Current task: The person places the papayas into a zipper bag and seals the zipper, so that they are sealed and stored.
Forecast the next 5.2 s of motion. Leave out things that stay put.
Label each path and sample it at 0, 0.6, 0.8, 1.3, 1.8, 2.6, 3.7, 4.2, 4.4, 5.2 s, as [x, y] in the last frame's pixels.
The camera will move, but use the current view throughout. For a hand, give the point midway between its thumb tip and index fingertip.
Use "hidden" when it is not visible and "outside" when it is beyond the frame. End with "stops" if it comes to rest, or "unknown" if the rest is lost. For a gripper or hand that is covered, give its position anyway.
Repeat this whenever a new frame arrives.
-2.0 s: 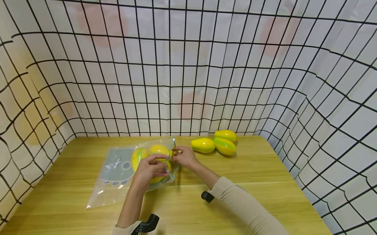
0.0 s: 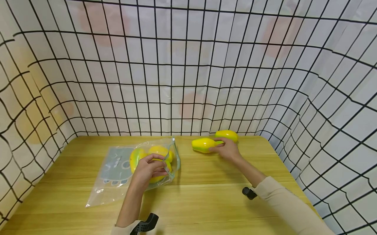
yellow-green papaya: [219, 142] [219, 142] [225, 145] [226, 146] [226, 146] [225, 146] [221, 141] [211, 143] [204, 148] [184, 159]
right hand: [215, 144] [228, 144] [231, 144] [235, 144] [233, 146] [233, 146] [230, 141] [219, 143] [213, 146] [192, 156]

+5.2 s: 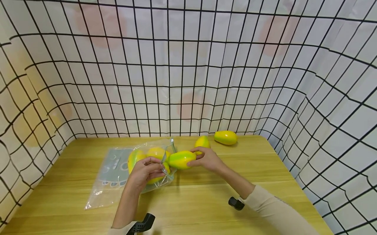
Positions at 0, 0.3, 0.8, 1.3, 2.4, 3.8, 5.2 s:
yellow-green papaya: [182, 160] [181, 161] [177, 164] [175, 165] [169, 167] [161, 173] [161, 173]
right hand: [191, 157] [190, 157] [185, 161] [182, 161] [178, 162] [177, 165] [208, 142]

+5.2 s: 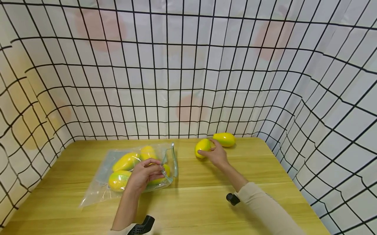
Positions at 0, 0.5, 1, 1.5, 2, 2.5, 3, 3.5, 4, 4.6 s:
yellow-green papaya: [203, 148] [203, 148] [201, 147] [201, 148] [201, 148] [196, 150] [189, 155] [180, 158] [175, 160] [171, 160]
right hand: [207, 144] [205, 144] [204, 145] [204, 146] [204, 146] [199, 148] [194, 152] [184, 155] [177, 157] [175, 158]

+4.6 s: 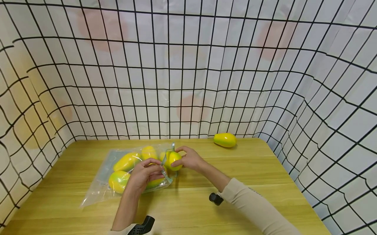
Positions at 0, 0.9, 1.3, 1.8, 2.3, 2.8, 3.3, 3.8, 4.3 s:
yellow-green papaya: [171, 161] [169, 162] [169, 163] [167, 162] [165, 162] [162, 161] stops
right hand: [175, 158] [174, 160] [175, 161] [175, 161] [174, 159] [172, 159] [171, 160] [175, 159] [193, 150]

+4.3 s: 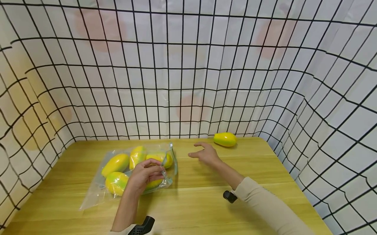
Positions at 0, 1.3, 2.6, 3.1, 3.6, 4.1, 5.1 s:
yellow-green papaya: [225, 140] [225, 139] [224, 139] [224, 139] [224, 139] [223, 138] [205, 146]
right hand: [193, 149] [231, 131] [229, 133] [229, 135] [229, 137] [228, 136] [209, 143]

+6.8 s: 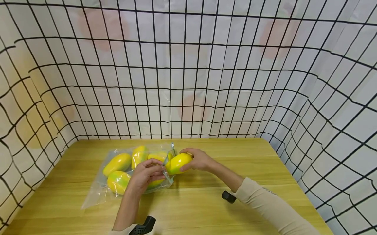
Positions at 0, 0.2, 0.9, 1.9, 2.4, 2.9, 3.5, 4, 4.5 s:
yellow-green papaya: [179, 163] [178, 164] [178, 165] [172, 169] [167, 173] [164, 175] [164, 179] stops
left hand: [167, 165] [167, 165] [167, 165] [167, 165] [168, 165] [170, 164] [175, 163] stops
right hand: [183, 161] [183, 161] [184, 160] [179, 163] [177, 166] [175, 168] [175, 171] stops

